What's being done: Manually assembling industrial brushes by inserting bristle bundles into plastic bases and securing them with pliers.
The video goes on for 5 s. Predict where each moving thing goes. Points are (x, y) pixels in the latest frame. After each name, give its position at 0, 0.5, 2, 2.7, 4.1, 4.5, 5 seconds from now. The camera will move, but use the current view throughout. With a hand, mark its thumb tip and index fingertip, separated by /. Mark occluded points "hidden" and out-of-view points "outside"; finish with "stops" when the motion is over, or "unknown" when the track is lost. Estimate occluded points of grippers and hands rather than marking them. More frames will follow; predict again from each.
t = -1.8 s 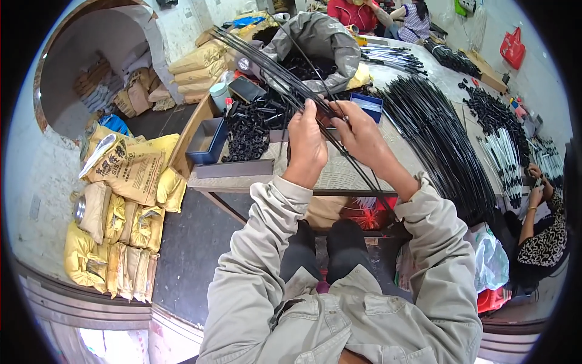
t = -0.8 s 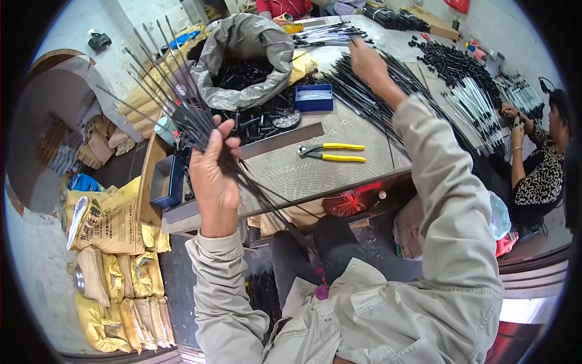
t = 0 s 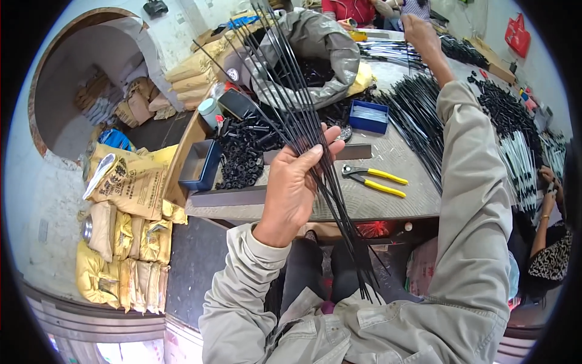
bundle of thin black ribs: (309, 146) (315, 155) (313, 179) (285, 172) (297, 209) (301, 214) (311, 205)
left hand: (318, 144)/(323, 129) (328, 156)/(333, 138) (327, 174)/(330, 159) (294, 169)/(294, 148) (299, 160)/(309, 145) (293, 234)/(298, 179) (320, 227)/(328, 194)
right hand: (404, 18)/(406, 20) (419, 155)/(422, 150) (336, 193)/(340, 190) (402, 89)/(407, 91) (318, 253)/(307, 253) (311, 250)/(305, 247) (322, 231)/(320, 220)

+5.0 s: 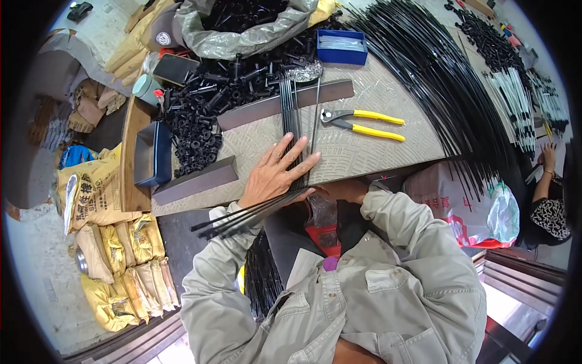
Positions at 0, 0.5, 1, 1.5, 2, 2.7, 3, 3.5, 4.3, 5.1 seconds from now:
bundle of thin black ribs: (293, 164) (299, 168) (296, 167) (293, 169) (294, 168) (291, 175) (294, 172) (296, 175) (298, 182) hidden
short silver wire: hidden hidden hidden (296, 78) (293, 77) (283, 76) (284, 78) stops
short silver wire: hidden hidden hidden hidden hidden hidden hidden hidden (344, 43) (289, 92)
left hand: (311, 191)/(313, 150) (296, 181)/(309, 148) (296, 182)/(307, 144) (283, 174)/(303, 146) (284, 174)/(300, 146) (293, 187)/(299, 147) (279, 178)/(303, 147) (281, 178)/(304, 146) (311, 196)/(307, 150) unknown
right hand: (312, 189)/(306, 176) (344, 87)/(333, 90) (350, 32)/(347, 30) (313, 77)/(307, 77) (316, 81)/(306, 80) (307, 79)/(298, 77) (305, 81)/(301, 81) (312, 74)/(311, 72) (352, 48)/(351, 45) (309, 86)/(299, 84)

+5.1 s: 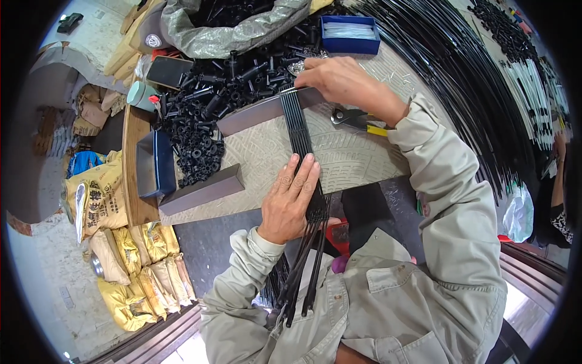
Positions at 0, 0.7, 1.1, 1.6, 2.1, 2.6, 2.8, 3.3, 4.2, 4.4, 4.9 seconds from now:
bundle of thin black ribs: hidden (313, 196) (313, 196) (314, 196) (313, 180) (312, 156) (311, 149) (311, 151) (311, 154) (309, 157) (311, 163)
short silver wire: (293, 89) (299, 89) (292, 91) (289, 89) (281, 80) stops
right hand: (315, 82)/(303, 81) (325, 81)/(313, 79) (312, 81)/(303, 79) (307, 81)/(302, 80) (337, 40)/(327, 37) (359, 30)/(361, 30) (359, 25)/(360, 28) (360, 27)/(357, 29) (358, 27)/(355, 29) (357, 24)/(353, 24) (353, 16)/(350, 18)

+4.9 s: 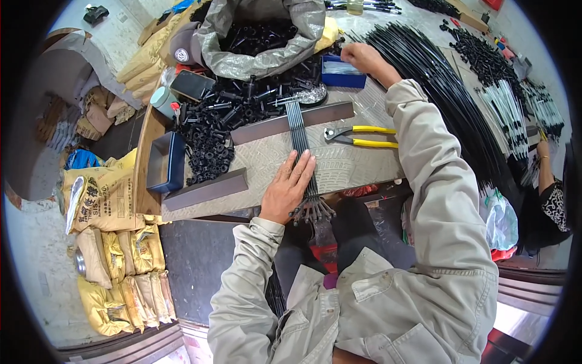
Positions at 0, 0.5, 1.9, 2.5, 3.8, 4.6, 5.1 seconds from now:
bundle of thin black ribs: (306, 171) (305, 167) (302, 197) (300, 200) (340, 254) (329, 242) (323, 265)
short silver wire: (288, 99) (288, 99) hidden hidden hidden hidden (318, 258)
short silver wire: (288, 102) (288, 102) hidden hidden hidden hidden (318, 262)
short silver wire: (341, 60) (318, 84) (323, 172) (315, 186) hidden hidden hidden
left hand: (302, 185)/(314, 159) (303, 184)/(313, 157) (316, 187)/(324, 163) (313, 192)/(321, 169) (266, 228)/(251, 223) (345, 284)/(339, 272) (322, 272)/(339, 262)
right hand: (346, 56)/(344, 58) (325, 92)/(327, 91) (357, 172)/(339, 168) (345, 179)/(327, 182) (451, 291)/(455, 273) (335, 267)/(329, 265) (341, 244)/(311, 247)

